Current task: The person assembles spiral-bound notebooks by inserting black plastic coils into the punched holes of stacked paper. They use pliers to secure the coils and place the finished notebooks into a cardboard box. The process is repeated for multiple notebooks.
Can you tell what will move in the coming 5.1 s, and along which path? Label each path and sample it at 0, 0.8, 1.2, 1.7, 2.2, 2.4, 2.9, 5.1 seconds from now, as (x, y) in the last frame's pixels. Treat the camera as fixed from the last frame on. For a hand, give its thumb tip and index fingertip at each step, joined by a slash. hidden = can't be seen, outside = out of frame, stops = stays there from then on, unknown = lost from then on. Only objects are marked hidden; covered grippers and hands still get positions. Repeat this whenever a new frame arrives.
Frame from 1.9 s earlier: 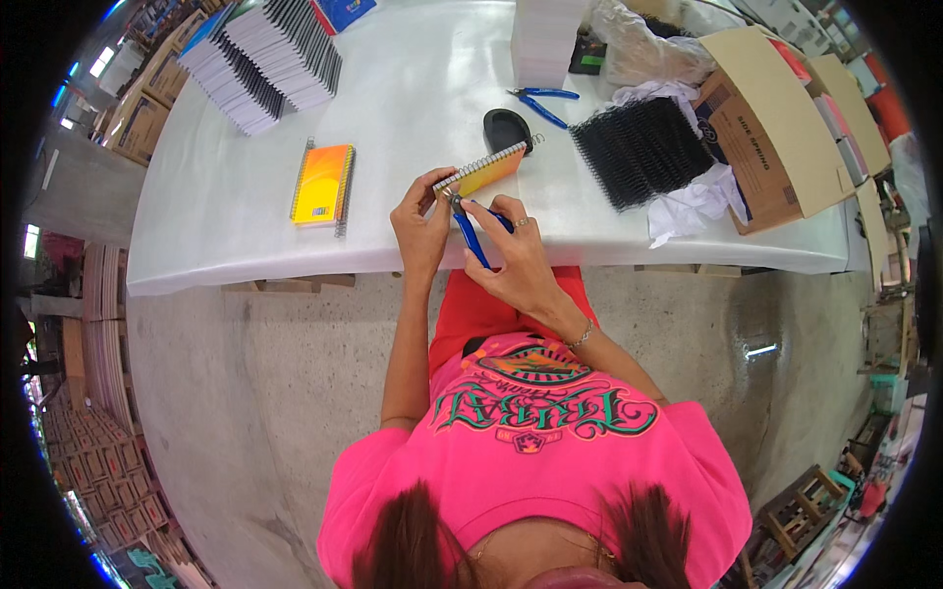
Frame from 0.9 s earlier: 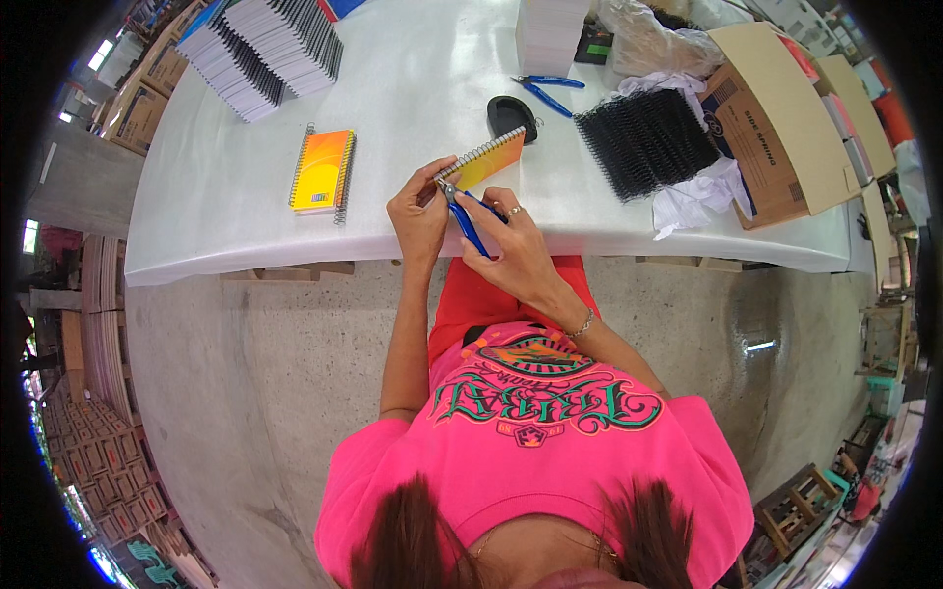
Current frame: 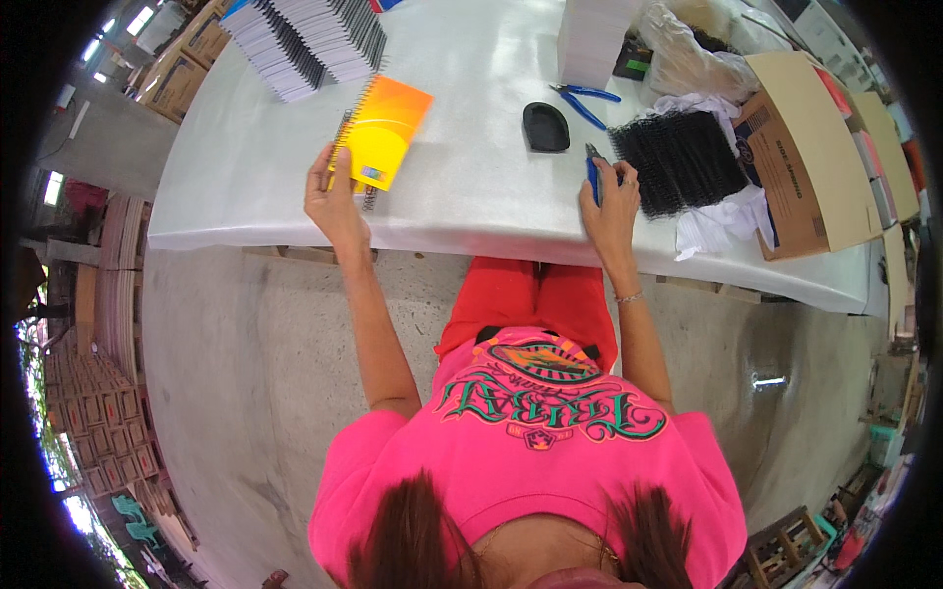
yellow-orange spiral notebook: (380, 133) (336, 147) (352, 161) stops
left hand: (345, 151)/(334, 143) (348, 98)/(349, 94) (383, 128)/(391, 117) (353, 198)/(345, 161) (350, 196)/(340, 160) (353, 202)/(336, 153) (355, 200)/(341, 150) (276, 189)/(275, 175)
right hand: (588, 186)/(599, 160) (587, 186)/(595, 161) (587, 185)/(596, 162) (417, 145)/(403, 120) (397, 140)/(391, 111) (390, 111)/(390, 96) (378, 118)/(379, 108) (465, 93)/(474, 73)

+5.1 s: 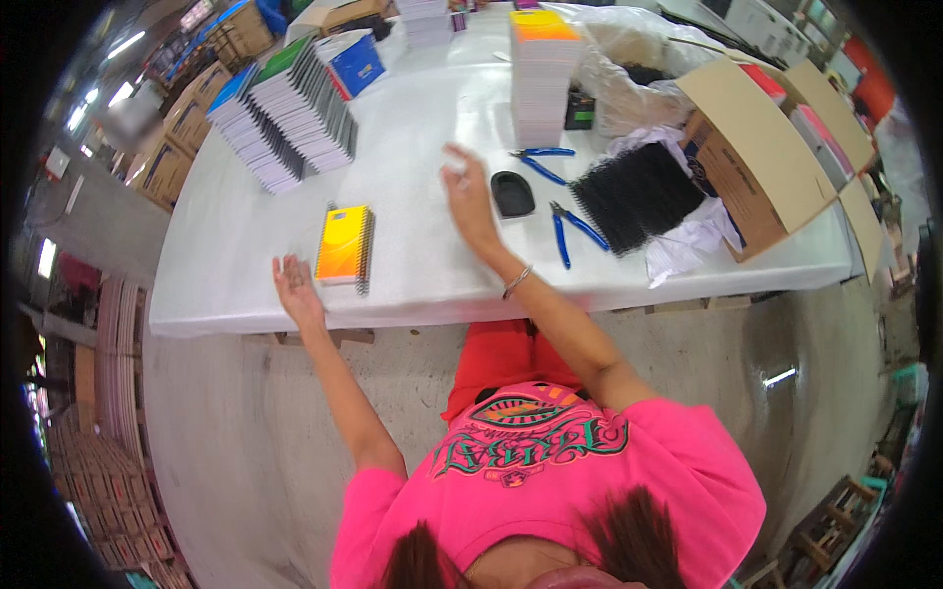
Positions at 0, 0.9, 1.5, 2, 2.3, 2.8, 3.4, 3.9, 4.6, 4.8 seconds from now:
yellow-orange spiral notebook: (542, 25) (534, 17) (499, 227) (478, 236) (487, 236) (483, 240) (479, 239) (483, 238) stops
left hand: (278, 271)/(275, 258) (366, 207)/(370, 193) (485, 220)/(492, 190) (473, 244)/(492, 216) (482, 238)/(495, 212) (481, 238)/(475, 224) (523, 236)/(486, 222) (530, 237)/(493, 228) (528, 234)/(501, 226) (529, 233)/(503, 225)
right hand: (442, 170)/(448, 150) (555, 33)/(570, 32) (506, 213)/(505, 204) (571, 192)/(573, 181) (685, 197)/(686, 191) (660, 198)/(674, 198) (677, 188)/(676, 185) (679, 207)/(689, 197) (655, 222)/(664, 218) (667, 213)/(673, 208)

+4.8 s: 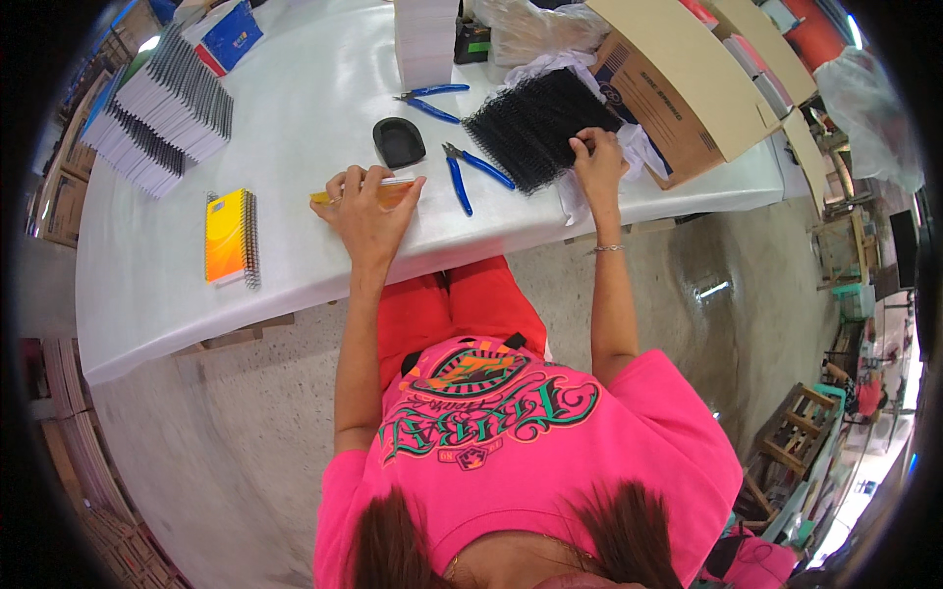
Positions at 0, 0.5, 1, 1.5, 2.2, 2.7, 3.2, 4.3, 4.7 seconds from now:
black spiral coil: hidden (571, 142) (539, 147) (455, 158) (449, 161) (460, 171) (460, 174) (461, 171) (451, 168)
left hand: (417, 185)/(387, 181) (419, 183)/(392, 179) (411, 183)/(396, 172) (408, 181)/(397, 168) (410, 180)/(400, 172) (416, 184)/(401, 177) (416, 187)/(401, 178) (409, 187)/(405, 163) (378, 191)/(353, 161)
right hand: (573, 141)/(580, 135) (595, 115)/(593, 109) (557, 104)/(537, 96) (430, 171)/(426, 158) (431, 166)/(423, 162) (436, 177)/(427, 163) (435, 174)/(425, 171) (424, 177)/(426, 166) (415, 178)/(421, 170)

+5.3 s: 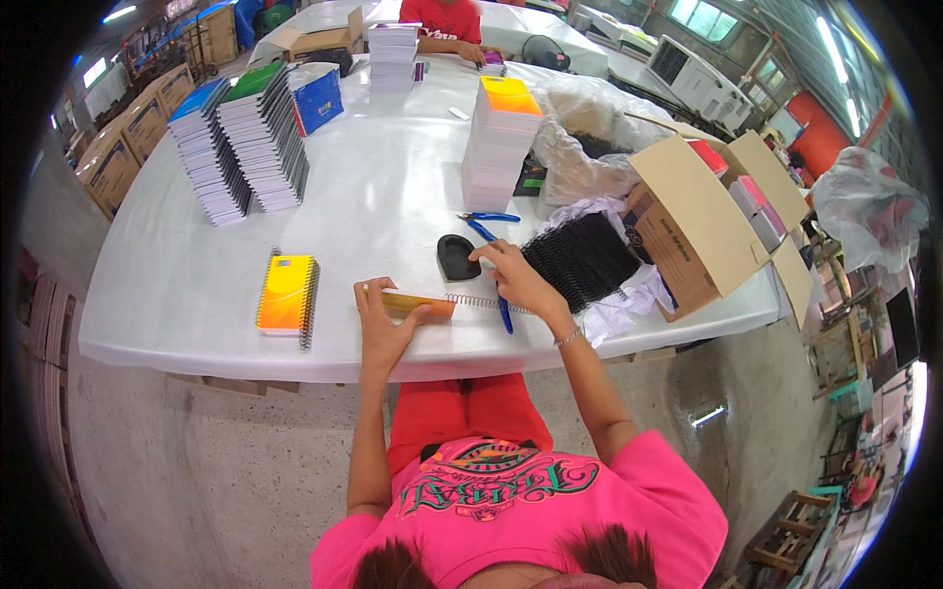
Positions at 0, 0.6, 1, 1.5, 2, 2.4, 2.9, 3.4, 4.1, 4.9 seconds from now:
yellow-orange spiral notebook: (413, 306) (394, 313) (400, 316) (412, 317) (414, 314) (416, 312) (426, 315) (431, 314) (436, 318) (422, 302)
black heel-shaped rubber pad: (458, 258) (443, 256) (439, 270) (462, 297) (464, 302) (461, 302) (461, 300) (452, 297) (438, 291) (455, 267)
black spiral coil: (488, 303) (467, 315) (472, 326) (477, 331) (449, 314) (456, 319) (448, 316) (451, 313) (450, 312) (427, 287)
left hand: (425, 309)/(390, 286) (414, 317)/(371, 288) (421, 323)/(378, 287) (427, 322)/(389, 285) (432, 322)/(391, 274) (435, 323)/(383, 265) (435, 325)/(393, 271) (436, 323)/(402, 273) (429, 318)/(409, 283) (401, 301)/(395, 290)
right hand: (489, 279)/(474, 262) (438, 288)/(450, 262) (437, 291)/(438, 274) (467, 315)/(467, 305) (470, 318)/(474, 308) (473, 311)/(469, 302) (467, 312)/(474, 306) (460, 306)/(463, 296) (448, 299)/(452, 295) (501, 303)/(512, 272)

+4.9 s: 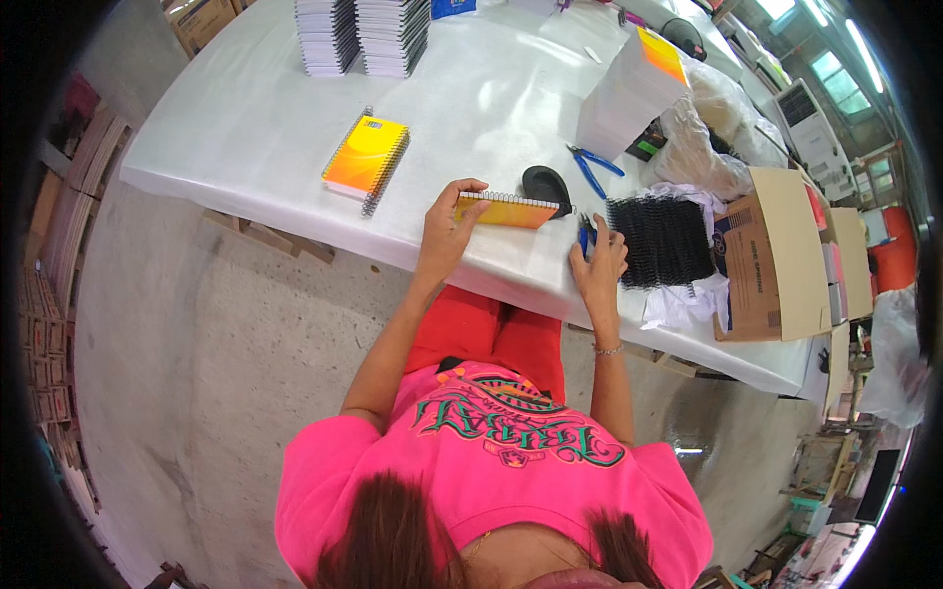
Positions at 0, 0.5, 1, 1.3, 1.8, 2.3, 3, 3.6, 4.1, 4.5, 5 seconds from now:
yellow-orange spiral notebook: (505, 211) (511, 213) (509, 207) (511, 203) (411, 134) (367, 146) stops
blue-handled pliers: (588, 239) (488, 244) (483, 245) (494, 256) (589, 243) stops
black spiral coil: (514, 199) (517, 201) (516, 196) (518, 192) (391, 110) (341, 130) (345, 139) stops
left hand: (485, 202)/(482, 189) (480, 208)/(482, 195) (468, 212)/(476, 194) (471, 209)/(479, 195) (369, 139)/(362, 137) (332, 144)/(321, 150) (312, 154)/(311, 157) (299, 144)/(290, 149) (329, 119)/(321, 108) (733, 306)/(772, 441) (652, 564)/outside
right hand: (575, 246)/(597, 221) (477, 264)/(491, 223) (470, 263)/(481, 225) (493, 240)/(478, 223) (571, 244)/(581, 222) (570, 243)/(578, 224) (563, 245)/(572, 223) (549, 237)/(560, 218) (552, 241)/(562, 223) (561, 241)/(573, 219) (561, 246)/(571, 227)

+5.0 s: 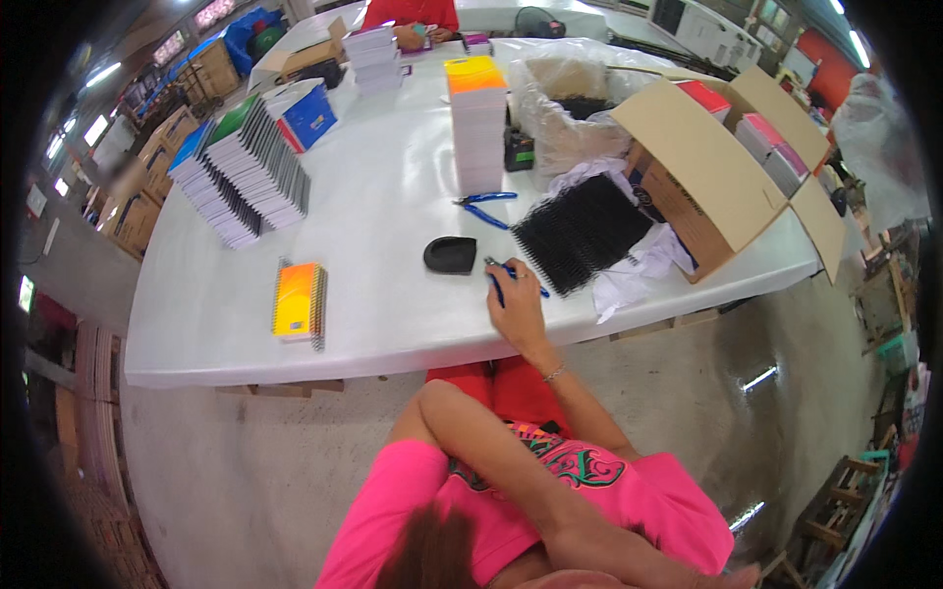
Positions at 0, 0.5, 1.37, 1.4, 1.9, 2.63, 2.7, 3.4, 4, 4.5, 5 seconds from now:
yellow-orange unbound notebook: (474, 74) (474, 74) (474, 74) (474, 74) (474, 74) (474, 73) (476, 73) (437, 105) (424, 289) stops
black heel-shaped rubber pad: (449, 255) (449, 255) (449, 255) (449, 255) (449, 255) (456, 227) stops
left hand: (667, 554)/outside (660, 534)/outside (393, 486)/(367, 461) (387, 514)/(387, 461) (469, 356)/(470, 351) (479, 262)/(482, 249) (479, 261)/(483, 250) (431, 258)/(435, 242) (427, 291)/(440, 268) (468, 283)/(445, 271) (474, 279)/(444, 276)
right hand: (494, 289)/(493, 269) (497, 288)/(495, 266) (491, 245)/(482, 238) (493, 243)/(484, 237) (554, 92)/(557, 88) (496, 74)/(508, 89) (494, 78)/(509, 94) (483, 134)/(484, 109) (540, 226)/(544, 207) (634, 238)/(642, 228) (634, 235)/(638, 229)

